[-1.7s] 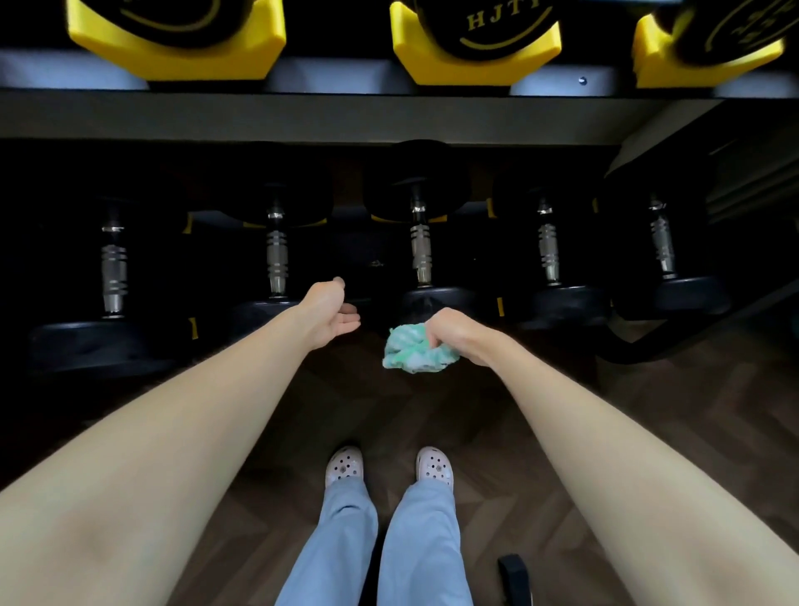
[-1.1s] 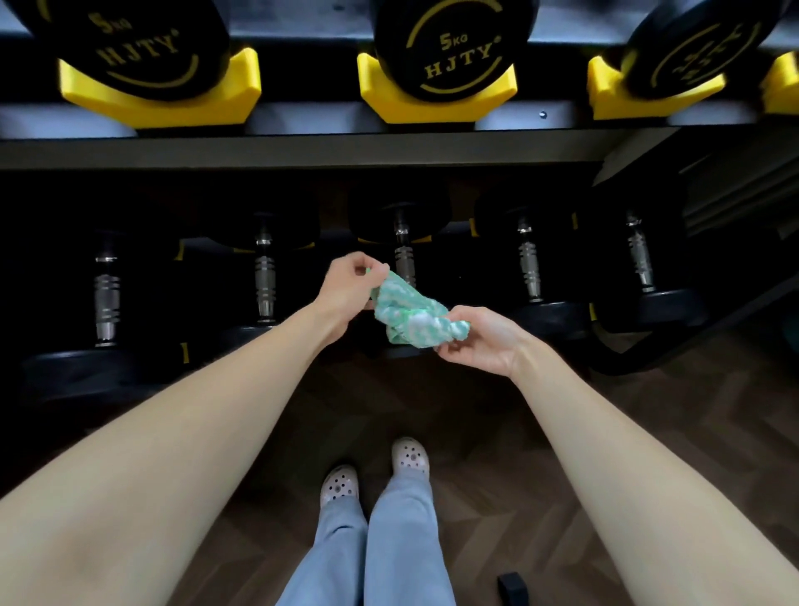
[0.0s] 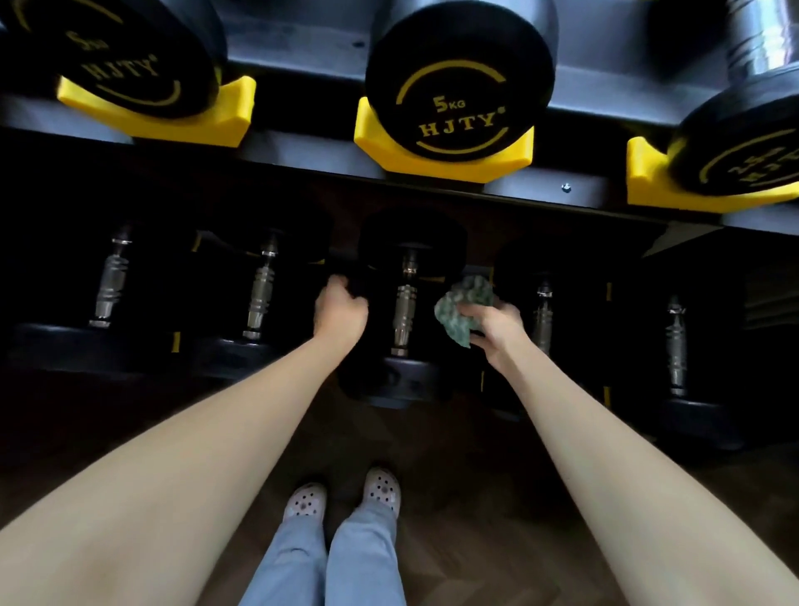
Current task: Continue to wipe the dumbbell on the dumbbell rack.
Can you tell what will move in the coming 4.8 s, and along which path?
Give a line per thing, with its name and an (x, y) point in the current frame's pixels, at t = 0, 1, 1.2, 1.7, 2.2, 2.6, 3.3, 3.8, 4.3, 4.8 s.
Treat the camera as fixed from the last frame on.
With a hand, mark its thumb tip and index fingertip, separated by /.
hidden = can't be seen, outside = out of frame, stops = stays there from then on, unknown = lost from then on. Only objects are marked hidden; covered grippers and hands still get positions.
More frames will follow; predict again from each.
green and white patterned towel: (459, 309) (382, 281) (369, 308) (390, 331) (448, 314) (444, 336) (455, 317) (444, 311) (455, 288) (411, 294)
left hand: (353, 299)/(346, 284) (360, 326)/(364, 333) (359, 328)/(364, 332) (348, 336)/(364, 339) (392, 308)/(406, 307) (421, 297)/(418, 293) (452, 355)/(456, 337) (430, 323)/(437, 321) (363, 318)/(370, 323) (357, 323)/(363, 331)
right hand: (456, 308)/(464, 299) (391, 294)/(379, 282) (382, 309)/(362, 302) (406, 332)/(380, 321) (450, 317)/(436, 304) (455, 340)/(441, 326) (475, 298)/(456, 295) (445, 301)/(436, 305) (451, 287)/(465, 272) (416, 301)/(402, 274)

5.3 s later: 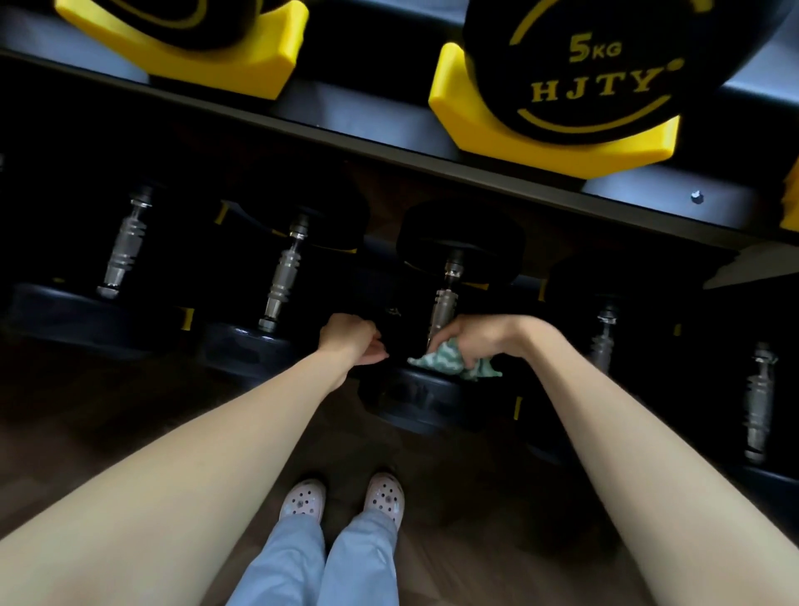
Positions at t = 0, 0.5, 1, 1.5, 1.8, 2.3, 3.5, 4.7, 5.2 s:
green and white patterned towel: (452, 361) (413, 317) (401, 314) (381, 309) (359, 323) (472, 327) (508, 347) (492, 331) (467, 351)
left hand: (369, 332)/(379, 338) (295, 304)/(295, 297) (280, 291)/(269, 274) (282, 291)/(269, 265) (283, 289)/(266, 265) (341, 322)/(357, 313) (382, 338)/(396, 351) (392, 345)/(404, 351) (396, 346)/(405, 353)
right hand: (469, 357)/(425, 350) (428, 327)/(404, 306) (403, 315)/(413, 301) (380, 326)/(396, 300) (357, 316)/(359, 299) (476, 336)/(458, 318) (504, 358)/(507, 332) (497, 338)/(504, 325) (465, 350)/(459, 355)

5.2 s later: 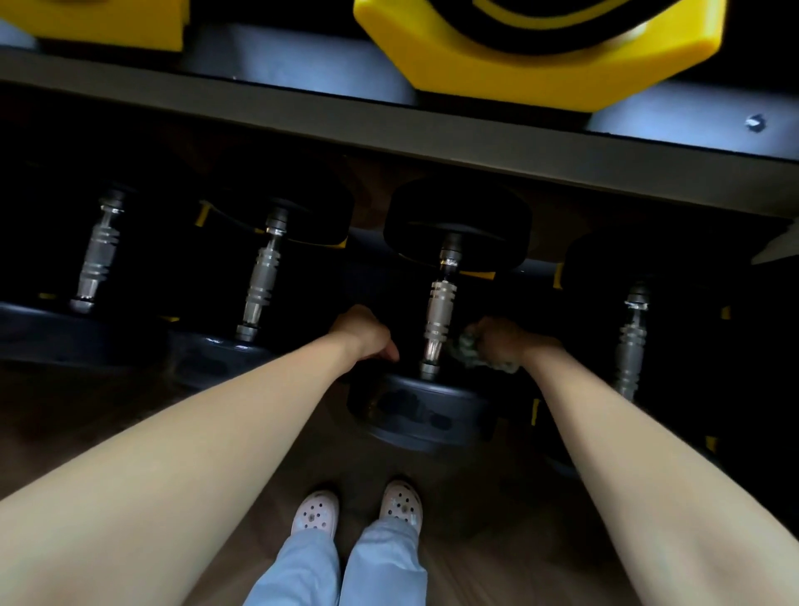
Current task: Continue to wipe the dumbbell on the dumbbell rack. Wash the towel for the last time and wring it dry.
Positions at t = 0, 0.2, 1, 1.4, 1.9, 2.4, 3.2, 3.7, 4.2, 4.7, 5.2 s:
green and white patterned towel: (473, 350) (525, 346) (465, 333) (433, 311) (431, 358) (601, 463) hidden hidden outside outside outside
left hand: (389, 348)/(398, 356) (391, 350)/(402, 358) (340, 333)/(356, 354) (336, 337)/(357, 358) (330, 369)/(356, 374) (401, 366)/(433, 351) unknown
right hand: (471, 349)/(466, 354) (529, 338)/(518, 324) (472, 333)/(464, 328) (433, 304)/(429, 284) (437, 359)/(433, 343) (627, 516)/(593, 364) unknown

